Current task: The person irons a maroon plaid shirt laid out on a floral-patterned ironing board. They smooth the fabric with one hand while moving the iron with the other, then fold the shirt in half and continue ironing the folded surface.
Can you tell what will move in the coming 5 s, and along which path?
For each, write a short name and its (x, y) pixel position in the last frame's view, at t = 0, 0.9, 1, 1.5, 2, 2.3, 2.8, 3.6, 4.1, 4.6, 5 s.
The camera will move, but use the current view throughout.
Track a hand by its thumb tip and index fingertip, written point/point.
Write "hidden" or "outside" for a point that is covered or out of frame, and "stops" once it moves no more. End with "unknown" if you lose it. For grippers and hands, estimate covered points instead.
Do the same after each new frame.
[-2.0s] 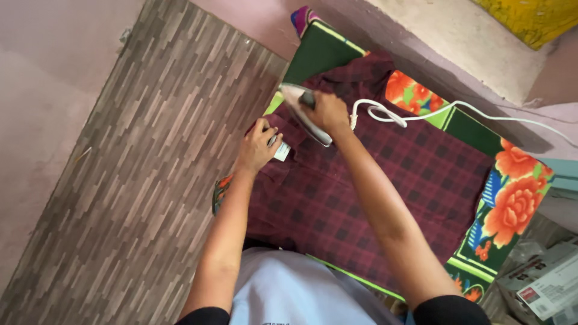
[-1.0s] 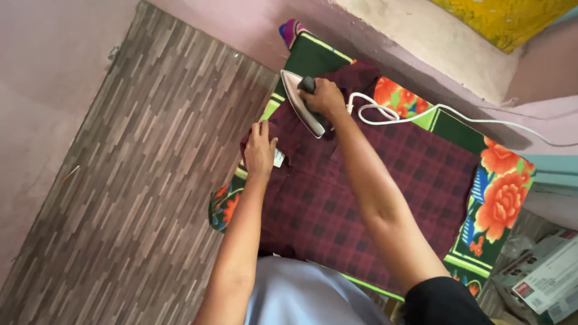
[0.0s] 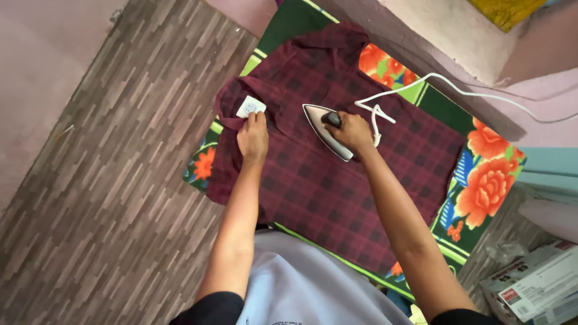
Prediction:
silver iron with black handle and white cord: (330, 131) (316, 132) (314, 130) (301, 119) (316, 130) (329, 144) (303, 143) (310, 141) (321, 146) (338, 117) (324, 92)
left hand: (262, 119)/(260, 117) (267, 123)/(254, 125) (267, 123)/(254, 124) (266, 123)/(256, 122) (267, 124)/(257, 123) (267, 123)/(257, 123) (257, 130)/(251, 126) (278, 116)/(255, 121) (275, 122)/(255, 119) (273, 120)/(252, 113) (270, 123)/(250, 115)
right hand: (324, 126)/(335, 122) (309, 134)/(317, 125) (307, 133)/(316, 124) (292, 120)/(302, 111) (311, 134)/(318, 125) (323, 148)/(331, 139) (294, 142)/(303, 134) (303, 140)/(314, 132) (316, 135)/(330, 133) (333, 104)/(348, 103) (317, 83)/(334, 78)

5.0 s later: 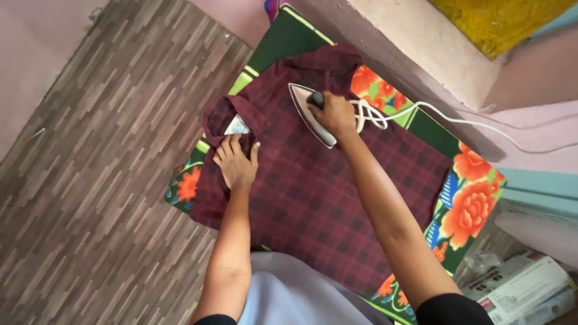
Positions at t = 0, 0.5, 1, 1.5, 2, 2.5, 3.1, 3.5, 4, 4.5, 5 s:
silver iron with black handle and white cord: (314, 114) (307, 116) (295, 116) (289, 104) (254, 87) (249, 69) (269, 87) (301, 112) (331, 125) (351, 107) (321, 149)
left hand: (258, 143)/(237, 133) (256, 143)/(239, 128) (261, 113)/(244, 100) (247, 114)/(235, 104) (243, 117)/(233, 110) (242, 115)/(232, 109) (241, 116)/(232, 109) (238, 114)/(235, 107) (279, 152)/(268, 126) (276, 149)/(265, 124) (267, 146)/(266, 125)
right hand: (308, 105)/(324, 100) (300, 116)/(310, 106) (289, 118)/(298, 108) (282, 103)/(292, 93) (243, 79)/(258, 72) (242, 58)/(257, 53) (263, 74)/(280, 71) (295, 103)/(305, 95) (323, 122)/(336, 115) (346, 108)/(358, 98) (314, 152)/(326, 143)

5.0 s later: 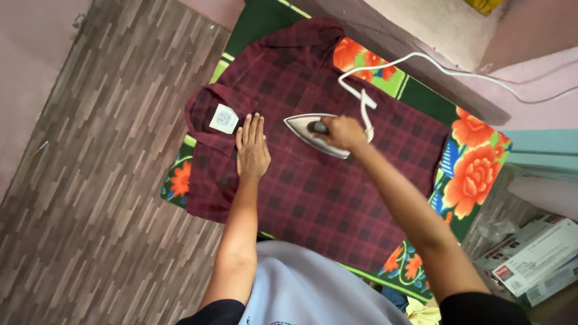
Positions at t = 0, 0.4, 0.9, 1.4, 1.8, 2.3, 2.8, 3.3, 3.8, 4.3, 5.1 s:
silver iron with black handle and white cord: (319, 134) (340, 135) (287, 145) (289, 149) (277, 177) (267, 170) (271, 179) (267, 169) (264, 172) (252, 171) (258, 176)
maroon plaid shirt: (312, 147) (312, 147) (312, 147) (312, 147) (312, 147) (312, 147) (326, 165) (322, 156) (328, 151) (319, 148) (322, 148)
left hand: (264, 137)/(261, 116) (266, 149)/(262, 134) (246, 144)/(236, 128) (239, 148)/(233, 126) (230, 163)/(223, 140) (229, 179)/(214, 175) (214, 179)/(208, 177) (228, 182)/(220, 182) (223, 173)/(217, 176) (214, 178)/(204, 177) (217, 174)/(212, 176)
right hand: (313, 137)/(323, 127) (333, 134)/(342, 125) (279, 146)/(288, 135) (283, 148)/(293, 139) (267, 180)/(280, 172) (256, 165)/(270, 156) (260, 175)/(276, 167) (257, 163)/(272, 154) (256, 174)/(266, 163) (245, 171)/(257, 161) (249, 175)/(262, 164)

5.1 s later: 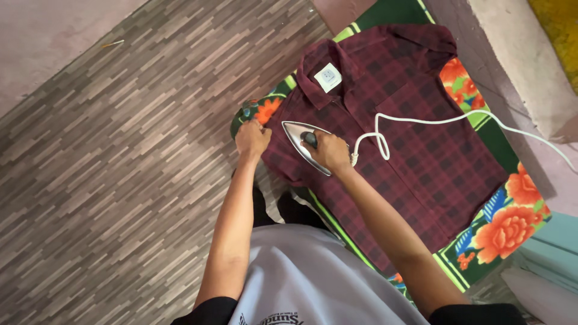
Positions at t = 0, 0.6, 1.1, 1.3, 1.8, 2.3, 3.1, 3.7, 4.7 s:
silver iron with black handle and white cord: (309, 145) (316, 127) (320, 137) (318, 137) (310, 129) (294, 112) (298, 140) (308, 163) (341, 222)
maroon plaid shirt: (381, 144) (380, 141) (380, 141) (380, 141) (380, 141) (378, 145) (379, 152) (347, 163) (347, 163)
left hand: (266, 129)/(260, 129) (283, 119)/(276, 110) (283, 113)/(277, 108) (284, 106)/(279, 102) (279, 111)/(273, 109) (264, 127)/(260, 128) (257, 151)/(250, 151) (256, 147)/(247, 140) (285, 224)/(285, 212)
right hand: (302, 140)/(316, 137) (309, 117)/(323, 117) (314, 127)/(328, 130) (314, 127)/(328, 129) (305, 123)/(318, 121) (288, 105)/(303, 101) (291, 139)/(306, 133) (301, 159)/(317, 155) (339, 214)/(352, 214)

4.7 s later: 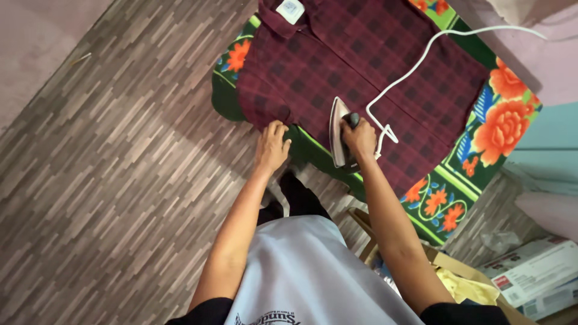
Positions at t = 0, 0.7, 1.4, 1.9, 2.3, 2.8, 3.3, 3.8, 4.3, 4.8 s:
silver iron with black handle and white cord: (345, 132) (345, 143) (358, 162) (370, 169) (390, 172) (407, 185) (404, 134) (425, 126) (450, 116) (451, 106)
left hand: (290, 142)/(287, 128) (309, 137)/(310, 108) (297, 145)/(322, 92) (319, 130)/(323, 87) (334, 135)/(343, 102) (364, 146)/(376, 106) (362, 150)/(383, 105) (377, 105)/(377, 101) (374, 109)/(416, 70) (374, 106)/(417, 67)
right hand: (341, 121)/(354, 122) (347, 132)/(359, 136) (362, 153)/(371, 162) (376, 158)/(386, 169) (397, 163)/(406, 175) (418, 173)/(422, 186) (408, 124)/(414, 129) (433, 115)/(435, 122) (456, 106)/(463, 116) (457, 98)/(468, 105)

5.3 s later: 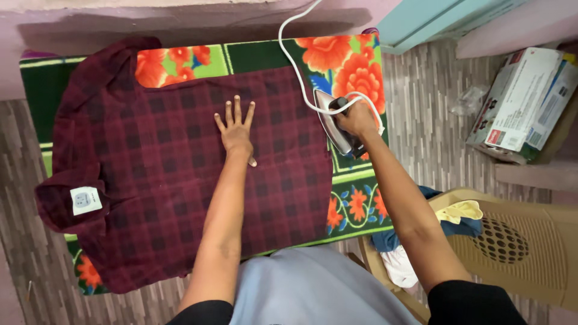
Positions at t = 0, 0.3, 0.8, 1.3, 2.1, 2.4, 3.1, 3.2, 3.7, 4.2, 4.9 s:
silver iron with black handle and white cord: (337, 122) (315, 125) (326, 104) (327, 129) (342, 106) (351, 121) (314, 113) (322, 109) (339, 110) (354, 122) (284, 120)
left hand: (251, 166)/(253, 102) (251, 164)/(252, 102) (253, 167)/(253, 104) (260, 164)/(247, 112) (257, 159)/(245, 117) (256, 158)/(244, 117) (257, 160)/(245, 118) (257, 160)/(246, 118) (260, 163)/(246, 118) (253, 157)/(244, 122) (265, 157)/(234, 130)
right hand: (334, 113)/(340, 109) (313, 120)/(315, 110) (319, 99)/(332, 91) (327, 136)/(325, 125) (337, 102)/(350, 92) (346, 117)/(348, 106) (310, 103)/(319, 100) (320, 96)/(329, 94) (336, 102)/(349, 98) (346, 111)/(351, 104) (279, 118)/(283, 108)

